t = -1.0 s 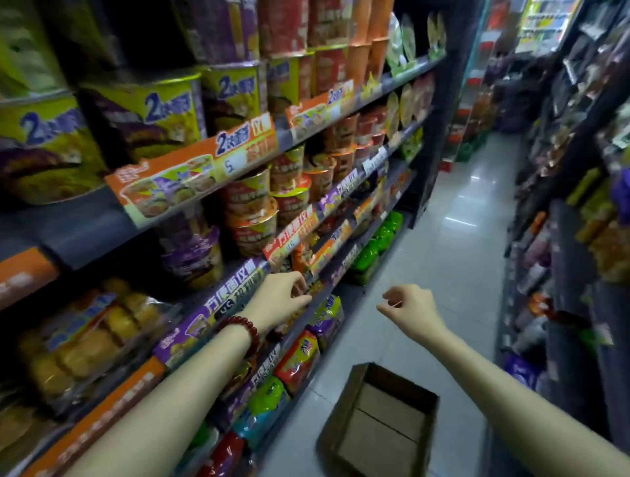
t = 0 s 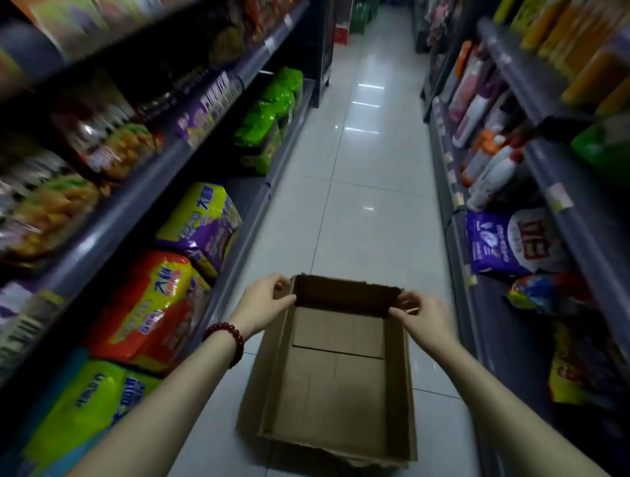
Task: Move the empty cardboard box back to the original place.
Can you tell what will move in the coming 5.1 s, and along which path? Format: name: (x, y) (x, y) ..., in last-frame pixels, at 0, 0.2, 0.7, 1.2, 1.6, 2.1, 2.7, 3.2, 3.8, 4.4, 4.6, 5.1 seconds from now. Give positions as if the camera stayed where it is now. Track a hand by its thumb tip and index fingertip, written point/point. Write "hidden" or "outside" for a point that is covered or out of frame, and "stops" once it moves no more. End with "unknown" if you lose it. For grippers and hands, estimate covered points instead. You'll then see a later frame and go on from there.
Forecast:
empty brown cardboard box: (341, 369) (341, 369) (337, 370) (350, 341) (449, 262) hidden hidden hidden hidden hidden hidden hidden
left hand: (295, 293)/(290, 284) (304, 305)/(298, 291) (294, 331)/(288, 302) (292, 300)/(292, 265) (275, 202)/(281, 129) unknown
right hand: (386, 309)/(393, 300) (387, 324)/(396, 311) (385, 348)/(404, 320) (419, 327)/(432, 290) (555, 266)/(583, 183) unknown

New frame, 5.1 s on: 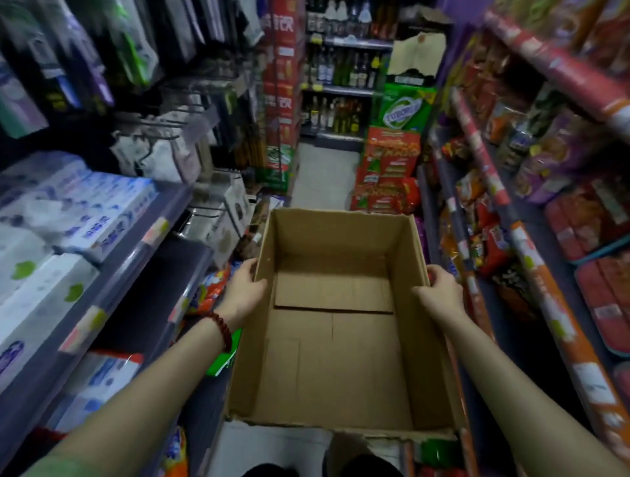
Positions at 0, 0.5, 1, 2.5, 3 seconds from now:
empty brown cardboard box: (342, 323) (353, 229) (351, 167) (326, 149) (321, 186)
left hand: (265, 279)/(263, 260) (302, 192)/(298, 180) (308, 142)/(305, 135) (304, 140)/(303, 137) (302, 179)/(302, 175)
right hand: (416, 288)/(417, 269) (413, 207)/(416, 196) (396, 148)/(397, 141) (349, 142)/(350, 140) (341, 181)/(342, 179)

